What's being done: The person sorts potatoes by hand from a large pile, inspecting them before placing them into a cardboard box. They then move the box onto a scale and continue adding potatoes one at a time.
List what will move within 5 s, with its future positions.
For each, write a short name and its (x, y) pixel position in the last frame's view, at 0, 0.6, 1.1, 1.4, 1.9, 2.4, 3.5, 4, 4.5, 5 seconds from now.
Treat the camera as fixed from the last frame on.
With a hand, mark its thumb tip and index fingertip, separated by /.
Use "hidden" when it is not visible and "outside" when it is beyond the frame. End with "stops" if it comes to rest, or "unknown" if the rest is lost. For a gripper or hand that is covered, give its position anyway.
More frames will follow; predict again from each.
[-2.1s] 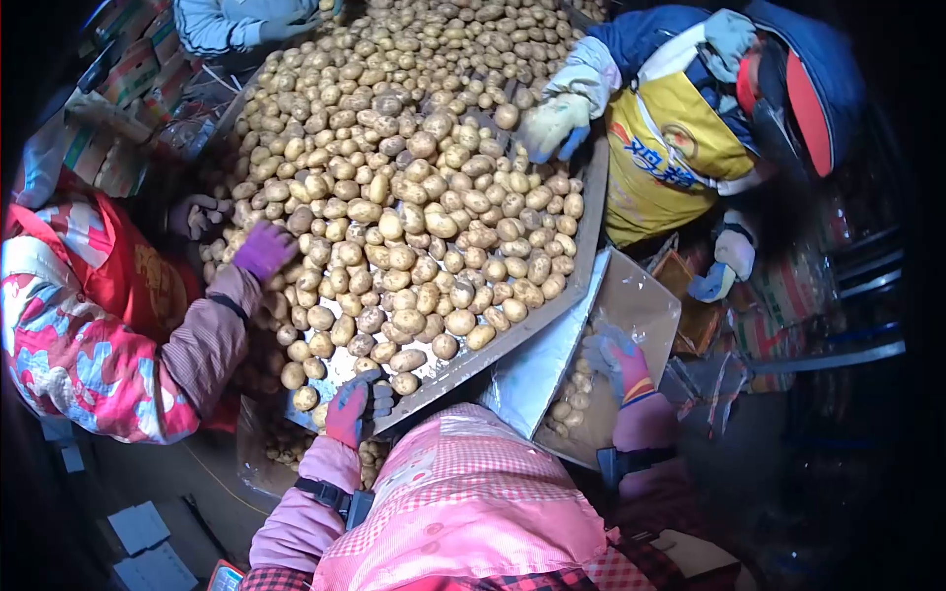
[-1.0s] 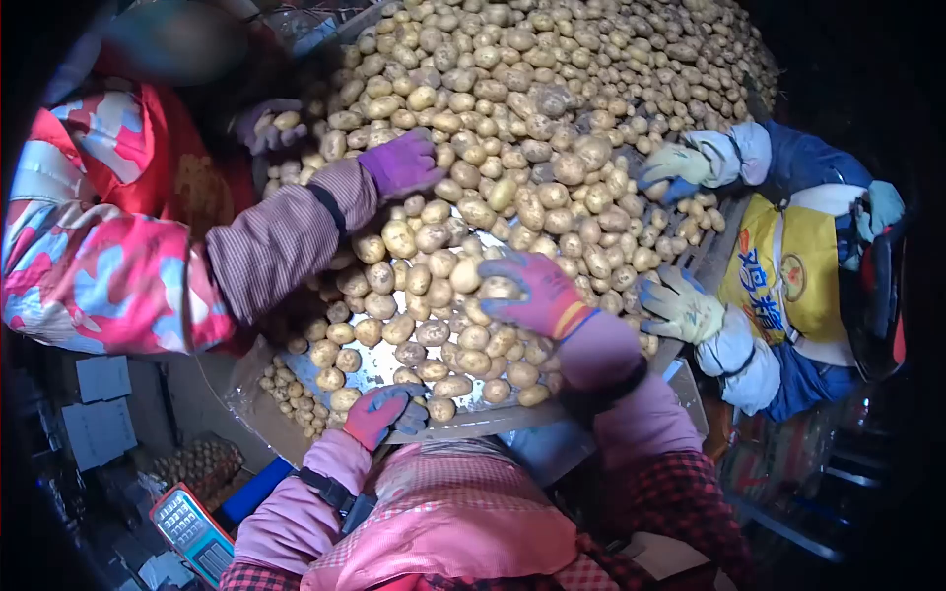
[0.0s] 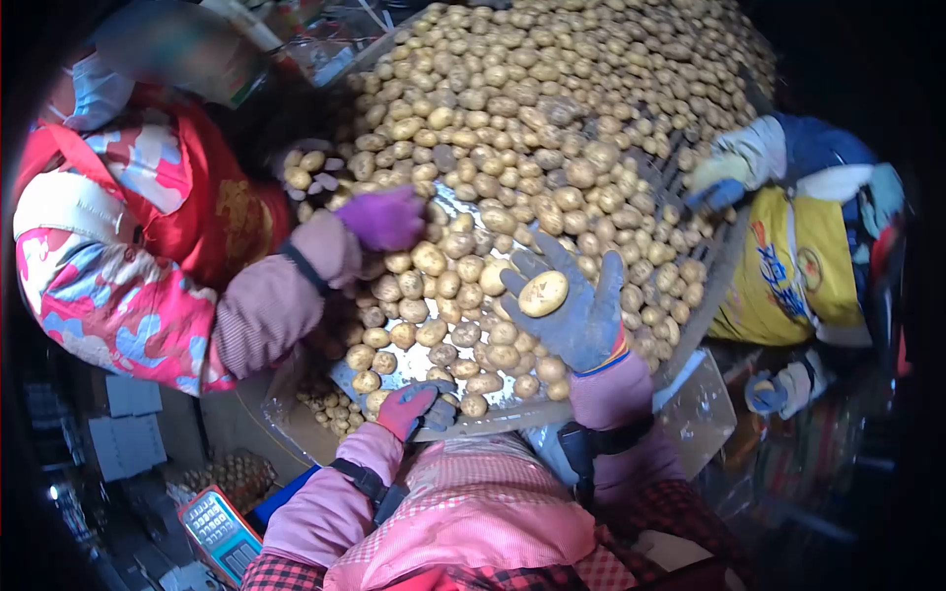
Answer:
oval yellow potato: (542, 293) (600, 464) hidden hidden hidden hidden hidden hidden hidden hidden
left hand: (431, 392)/(442, 388) (430, 398)/(444, 390) (434, 399)/(448, 390) (430, 399)/(446, 390) (430, 406)/(449, 388) (390, 412)/(404, 392) (427, 341)/(400, 310) (502, 424)/(503, 369) (438, 415)/(438, 384) (421, 421)/(419, 392)
right hand: (615, 256)/(536, 244) (619, 435)/(593, 444) (672, 554)/(669, 546) (683, 540)/(684, 534) (640, 356)/(657, 334) (573, 258)/(557, 246) (570, 380)/(553, 365) (594, 386)/(567, 381) (684, 377)/(685, 361) (605, 286)/(640, 237)

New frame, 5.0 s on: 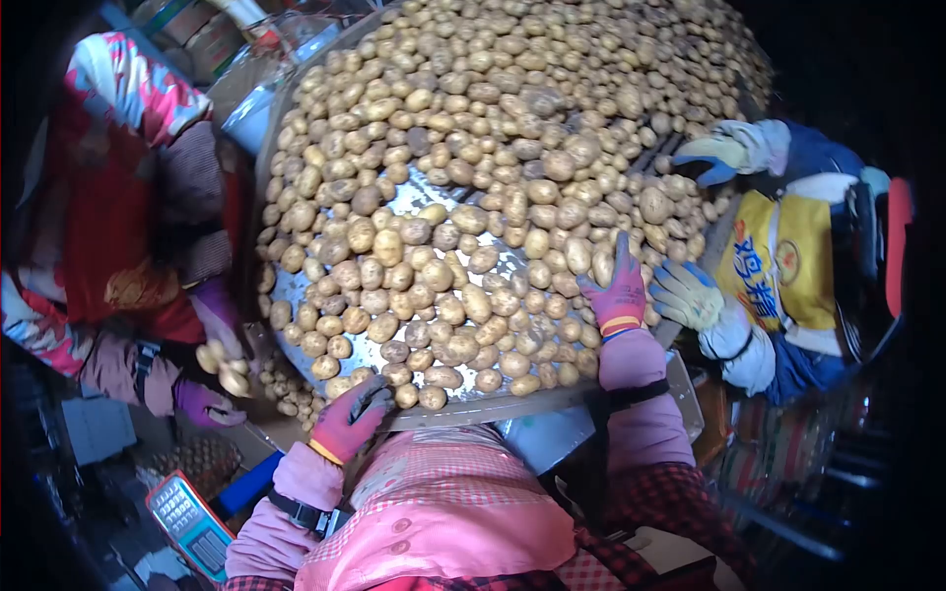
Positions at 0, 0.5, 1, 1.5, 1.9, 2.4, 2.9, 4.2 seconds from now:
smooth yellow potato: hidden hidden hidden hidden hidden (439, 226) (485, 325) hidden
left hand: (378, 411)/(377, 381) (374, 414)/(370, 382) (374, 420)/(368, 388) (383, 431)/(376, 400) (385, 426)/(382, 399) (381, 430)/(385, 403) (378, 432)/(386, 407) (411, 401)/(410, 369)
right hand: (576, 282)/(615, 235) (437, 239)/(468, 186) (502, 220)/(505, 194) (464, 160)/(466, 132) (432, 229)/(432, 193) (434, 246)/(447, 212) (503, 326)/(482, 300) (616, 553)/(622, 554)

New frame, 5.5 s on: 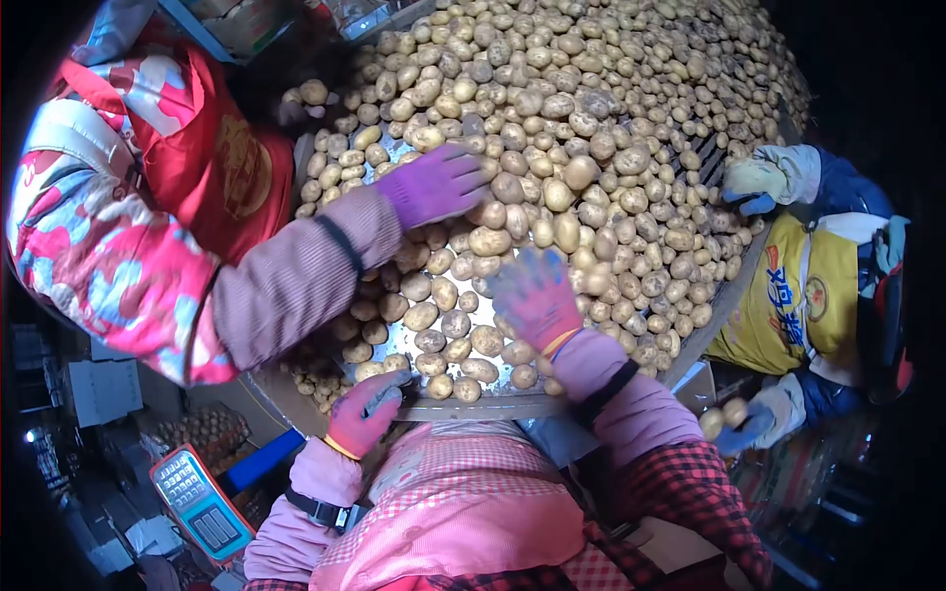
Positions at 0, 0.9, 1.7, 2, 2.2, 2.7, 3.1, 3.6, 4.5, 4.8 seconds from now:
round brownish potato: hidden hidden hidden hidden hidden hidden hidden hidden (530, 269) (568, 373)
left hand: (395, 402)/(398, 378) (363, 424)/(363, 403) (397, 400)/(401, 379) (387, 395)/(389, 371) (389, 393)/(391, 369) (400, 391)/(401, 367) (392, 387)/(395, 365) (387, 389)/(387, 365) (403, 438)/(404, 411) (385, 446)/(384, 422)
right hand: (505, 307)/(492, 285) (508, 212)/(500, 197) (581, 281)/(584, 253) (654, 202)/(677, 172) (608, 227)/(630, 193) (433, 315)/(432, 277) (603, 239)/(620, 213) (588, 205)/(573, 186) (523, 286)/(555, 261) (582, 343)/(560, 313)

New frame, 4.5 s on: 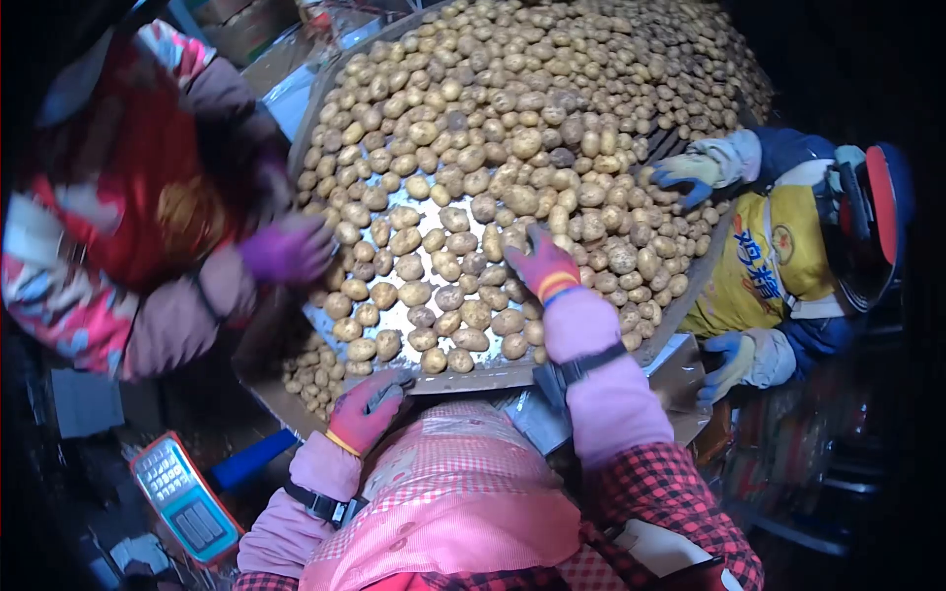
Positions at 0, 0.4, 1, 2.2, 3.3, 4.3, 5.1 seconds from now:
round brownish potato: (514, 239) (559, 323) hidden hidden hidden hidden hidden
left hand: (400, 402)/(400, 375) (381, 414)/(380, 390) (431, 356)/(438, 326) (406, 360)/(398, 326) (450, 383)/(437, 331) (381, 399)/(383, 373) (371, 400)/(363, 370)
right hand: (508, 252)/(536, 233) (568, 290)/(545, 268) (627, 544)/(633, 538) (617, 229)/(611, 231) (394, 427)/(377, 383) (634, 430)/(644, 420) (475, 288)/(489, 259)

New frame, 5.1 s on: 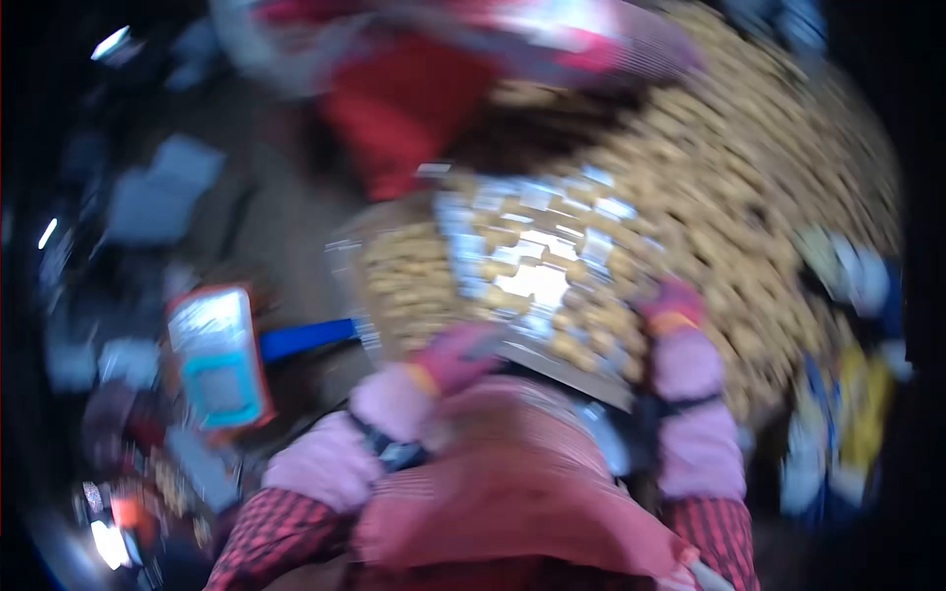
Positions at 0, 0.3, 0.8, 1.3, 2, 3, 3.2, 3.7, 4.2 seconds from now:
left hand: (495, 361)/(504, 327) (415, 364)/(414, 334) (412, 381)/(416, 357) (497, 359)/(511, 340) (481, 336)/(487, 308) (516, 339)/(525, 322) (531, 335)/(538, 317) (629, 320)/(634, 298) (618, 326)/(624, 303)
right hand: (633, 299)/(656, 277) (661, 277)/(657, 273) (520, 388)/(519, 359) (668, 413)/(676, 397) (693, 329)/(677, 324) (734, 351)/(767, 346) (727, 329)/(776, 324) (717, 212)/(757, 201) (759, 287)/(773, 274)

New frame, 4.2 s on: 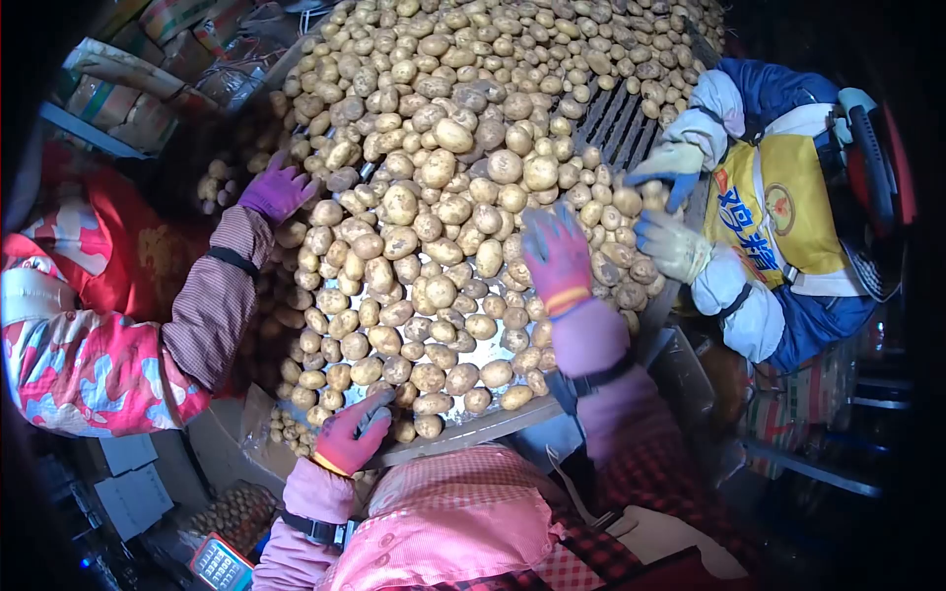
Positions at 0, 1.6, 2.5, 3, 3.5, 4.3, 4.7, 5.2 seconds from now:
round yellow potato: hidden hidden (376, 421) (361, 462) hidden hidden hidden hidden
muddy oblong potato: (516, 396) (516, 396) (516, 396) (516, 396) (517, 397) (446, 419) (459, 432) (480, 455)
left hand: (386, 424)/(386, 395) (397, 433)/(400, 405) (319, 396)/(372, 377) (335, 440)/(375, 425) (272, 456)/(288, 444) (392, 433)/(433, 437) (436, 466)/(460, 461) (454, 484)/(471, 468)
right hand: (525, 242)/(532, 213) (439, 320)/(453, 290) (476, 280)/(425, 271) (551, 364)/(515, 355) (547, 399)/(530, 387) (457, 445)/(442, 410) (451, 471)/(458, 415) (470, 495)/(480, 447)

